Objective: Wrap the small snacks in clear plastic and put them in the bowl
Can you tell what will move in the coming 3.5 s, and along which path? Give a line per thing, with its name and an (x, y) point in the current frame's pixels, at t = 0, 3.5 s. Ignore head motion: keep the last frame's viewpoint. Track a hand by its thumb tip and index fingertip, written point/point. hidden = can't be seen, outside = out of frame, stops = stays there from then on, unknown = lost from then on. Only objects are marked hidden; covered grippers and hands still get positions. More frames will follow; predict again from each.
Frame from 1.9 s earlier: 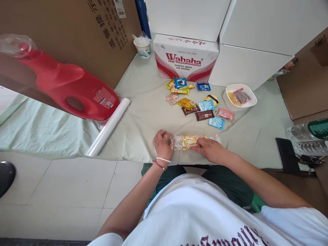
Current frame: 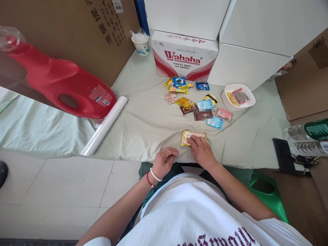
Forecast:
plastic-wrapped yellow snack bundle: (194, 138) (240, 94)
crumpled wad of clear plastic: (139, 37) (130, 43)
left hand: (173, 155)/(178, 157) (137, 59)/(137, 58)

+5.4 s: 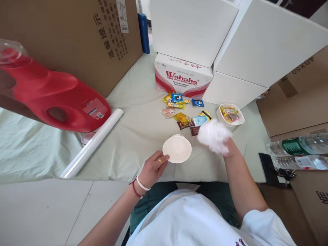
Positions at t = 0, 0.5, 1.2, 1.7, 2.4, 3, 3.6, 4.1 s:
white paper cup: (177, 149) (173, 156) (257, 144) (247, 103) (251, 105) stops
crumpled wad of clear plastic: (214, 136) (209, 103) stops
clear plastic sheet: hidden hidden hidden hidden (215, 108) (207, 155) (196, 160) (194, 156)
left hand: (166, 160)/(171, 158) (166, 168)/(171, 166) (173, 162)/(176, 159) (160, 160)/(161, 158) (163, 161)/(165, 160) (178, 146)/(186, 149) (188, 153)/(186, 157) (171, 146)/(172, 153)
right hand: (207, 135)/(207, 135) (205, 132)/(202, 128) (267, 150)/(264, 149) (246, 103)/(242, 101) (221, 103)/(220, 104) (208, 152)/(207, 152) (207, 160)/(209, 151) (222, 158)/(221, 159)

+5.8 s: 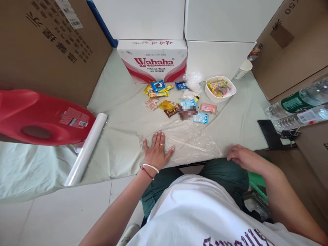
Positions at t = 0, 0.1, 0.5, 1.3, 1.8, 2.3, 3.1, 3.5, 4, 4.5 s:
clear plastic sheet: (192, 140) (191, 142) (189, 144) (187, 146) stops
pair of yellow snack bars: (160, 92) (160, 92) (160, 92) (155, 93) (158, 89) (183, 127) (182, 144) stops
left hand: (172, 147)/(163, 133) (174, 149)/(163, 134) (176, 158)/(164, 138) (172, 159)/(164, 139) (171, 159)/(164, 138) (173, 162)/(163, 138) (172, 164)/(163, 139) (173, 164)/(163, 139) (171, 161)/(165, 140) (171, 161)/(165, 140)
right hand: (232, 155)/(227, 160) (232, 148)/(226, 149) (192, 138)/(189, 129) (158, 95)/(157, 93) (163, 88)/(162, 88) (185, 129)/(185, 127) (184, 146)/(179, 138) (182, 136)/(181, 125) (192, 90)/(193, 75) (200, 87)/(200, 73)

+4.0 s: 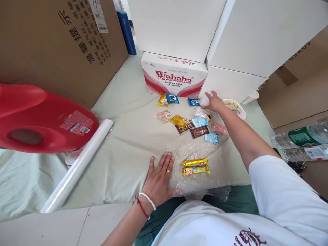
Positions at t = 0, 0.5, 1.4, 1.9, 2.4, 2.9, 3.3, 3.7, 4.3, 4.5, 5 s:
crumpled wad of clear plastic: (204, 100) (210, 102) (208, 101) (212, 102) stops
golden snack packet: (179, 120) (179, 120) (179, 120) (175, 110) (173, 105) stops
brown snack packet: (185, 126) (185, 126) (185, 126) (177, 115) (177, 113) stops
brown snack packet: (199, 132) (199, 132) (199, 132) (199, 132) (195, 130) (186, 127) stops
light blue snack packet: (212, 138) (212, 138) (212, 138) (212, 138) (212, 138) (212, 138) (201, 128) (193, 124) stops
pink snack packet: (219, 128) (219, 128) (219, 128) (218, 128) (217, 127) (216, 127) (207, 120) (200, 116) stops
left hand: (179, 185)/(174, 159) (179, 184)/(174, 159) (178, 184)/(174, 159) (178, 186)/(174, 159) (180, 188)/(173, 159) (180, 187)/(174, 159) (179, 187)/(175, 159) (180, 191)/(174, 158) (170, 166)/(173, 152) (159, 181)/(176, 168) (171, 185)/(176, 178)
right hand: (204, 109)/(207, 95) (212, 107)/(213, 94) (206, 106)/(206, 101) (187, 122)/(182, 119) (205, 133)/(201, 134) (217, 133)/(213, 128) (206, 133)/(209, 121) (201, 132)/(199, 121) (216, 202)/(212, 179) (212, 201)/(204, 193) (229, 193)/(215, 187)

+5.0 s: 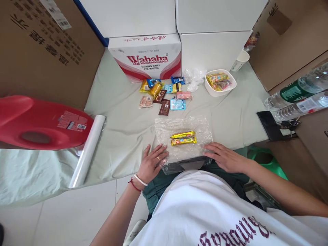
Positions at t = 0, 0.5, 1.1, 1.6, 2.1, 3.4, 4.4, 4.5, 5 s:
pair of yellow snack bars: (183, 139) (183, 139) (183, 139) (180, 138) (182, 138) (184, 137) (178, 133) (179, 130) (191, 129)
left hand: (164, 159)/(168, 154) (161, 142)/(162, 147) (160, 140)/(164, 132) (177, 143)/(181, 141) (158, 135)/(156, 135) (188, 148)/(187, 136) (163, 148)/(159, 139) (166, 145)/(161, 137) (185, 142)/(184, 137)
right hand: (216, 158)/(202, 154) (207, 140)/(208, 146) (192, 119)/(189, 115) (184, 138)/(176, 137) (185, 142)/(177, 140) (195, 129)/(193, 130) (179, 135)/(177, 134) (180, 132)/(176, 132) (193, 130)/(192, 127)

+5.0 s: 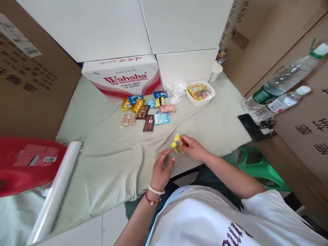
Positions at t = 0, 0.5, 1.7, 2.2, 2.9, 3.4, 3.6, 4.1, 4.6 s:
pair of yellow snack bars: (177, 143) hidden (201, 92) stops
clear plastic sheet: hidden hidden (179, 105) (179, 152) (179, 155) (168, 150) (167, 152) (166, 143) (167, 129)
left hand: (173, 157)/(171, 151) (150, 171)/(152, 163) (149, 170)/(151, 166) (177, 151)/(175, 151) (179, 158)/(169, 151) (158, 153)/(160, 150) (149, 153)/(151, 155) (143, 146)/(144, 154) (150, 129)/(152, 134)

